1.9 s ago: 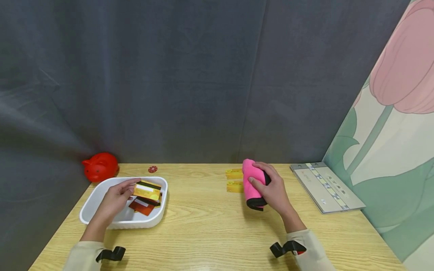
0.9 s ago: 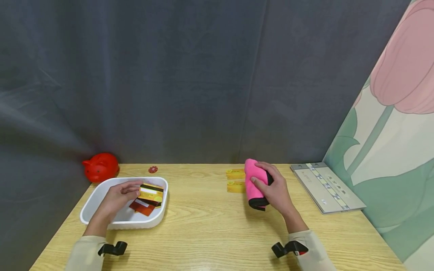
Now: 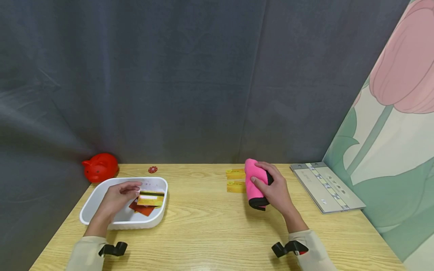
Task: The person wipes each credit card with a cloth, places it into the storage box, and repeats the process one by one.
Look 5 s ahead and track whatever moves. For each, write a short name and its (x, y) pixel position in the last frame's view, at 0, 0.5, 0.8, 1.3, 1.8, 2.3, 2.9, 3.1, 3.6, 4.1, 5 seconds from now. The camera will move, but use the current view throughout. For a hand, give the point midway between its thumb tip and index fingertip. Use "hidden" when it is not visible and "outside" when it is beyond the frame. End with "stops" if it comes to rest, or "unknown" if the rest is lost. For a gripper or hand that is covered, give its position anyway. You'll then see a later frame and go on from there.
pink cloth with black trim: (256, 184) (259, 183) (263, 181) (266, 179) (267, 179) (266, 180) (266, 180) (266, 180) (267, 181) (268, 181) (258, 184)
yellow credit card: (237, 187) (237, 187) (237, 187) (237, 187) (237, 187) (238, 187) (238, 187) (238, 187) (238, 186) (232, 185) (221, 182)
left hand: (145, 189) (149, 181) (170, 172) (221, 176) (233, 182) (234, 186) (234, 187) (234, 187) (233, 186) (227, 182) (217, 182)
right hand: (258, 172) (261, 170) (265, 168) (269, 166) (271, 166) (269, 166) (269, 167) (269, 167) (270, 167) (271, 167) (260, 170)

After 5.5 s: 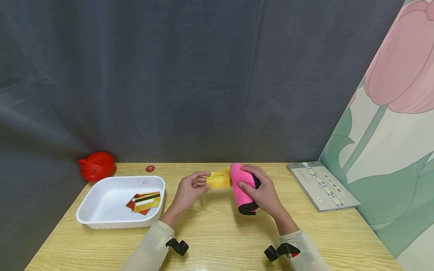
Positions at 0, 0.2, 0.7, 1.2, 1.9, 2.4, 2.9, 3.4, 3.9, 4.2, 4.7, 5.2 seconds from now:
pink cloth with black trim: (243, 188) (239, 191) (233, 195) (230, 198) (247, 186) (250, 185) (251, 185) (251, 185) (251, 185) (250, 185) (249, 186) (247, 187)
left hand: (215, 181) (216, 181) (220, 181) (220, 180) (216, 178) (212, 178) (213, 178) (212, 177) (208, 175) (209, 174) (211, 175) (212, 177)
right hand: (244, 177) (239, 180) (231, 184) (229, 187) (249, 175) (251, 173) (252, 173) (252, 173) (251, 173) (252, 173) (251, 173) (248, 175)

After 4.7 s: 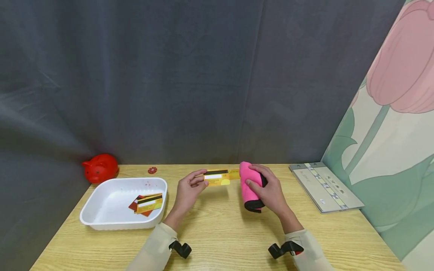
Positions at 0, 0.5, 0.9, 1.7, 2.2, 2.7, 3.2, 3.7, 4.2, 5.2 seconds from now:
pink cloth with black trim: (251, 187) (249, 188) (244, 190) (235, 196) (233, 200) (238, 195) (250, 189) (255, 186) stops
yellow credit card: (216, 178) (218, 179) (221, 180) (217, 181) (216, 182) (220, 184) (225, 182) (220, 176) (193, 163) (144, 179)
left hand: (212, 176) (214, 178) (216, 179) (221, 180) (223, 181) (224, 182) (221, 181) (214, 175) (186, 163) (135, 174)
right hand: (253, 174) (250, 176) (245, 178) (234, 186) (230, 189) (237, 185) (251, 177) (257, 174) stops

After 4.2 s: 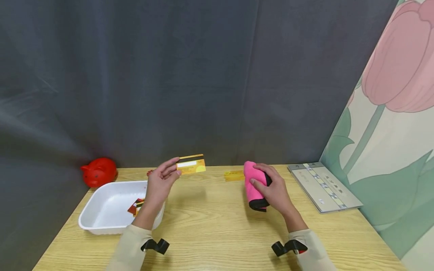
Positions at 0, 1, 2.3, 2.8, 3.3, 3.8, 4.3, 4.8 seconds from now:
pink cloth with black trim: (256, 186) (257, 185) (256, 186) (256, 186) (257, 186) (258, 185) (263, 183) (267, 181)
yellow credit card: (191, 165) (143, 181) (150, 194) (150, 197) (150, 198) (150, 200) (148, 205) (148, 205)
left hand: (184, 165) (134, 177) (145, 190) (145, 193) (144, 195) (143, 195) (153, 183) (201, 163)
right hand: (257, 174) (258, 173) (257, 174) (257, 174) (259, 173) (260, 173) (264, 169) (268, 168)

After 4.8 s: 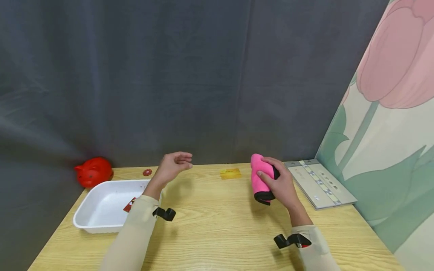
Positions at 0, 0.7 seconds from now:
left hand: (197, 161) (226, 171)

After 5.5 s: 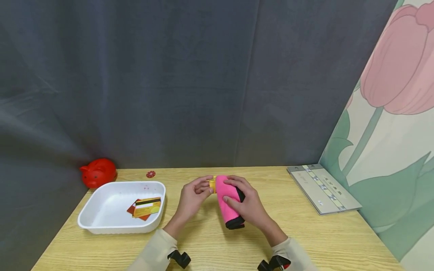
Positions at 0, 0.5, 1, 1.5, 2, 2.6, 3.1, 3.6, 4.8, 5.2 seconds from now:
pink cloth with black trim: (231, 201) (231, 201) (243, 193) (246, 191) (248, 190) (248, 190) (247, 190) (248, 190) (232, 200) (229, 204)
left hand: (218, 183) (219, 184) (215, 182) (209, 181) (208, 180) (205, 179) (203, 178) (206, 178) (219, 185) (219, 185)
right hand: (228, 191) (230, 190) (243, 182) (247, 179) (249, 178) (249, 178) (249, 178) (250, 178) (231, 189) (226, 193)

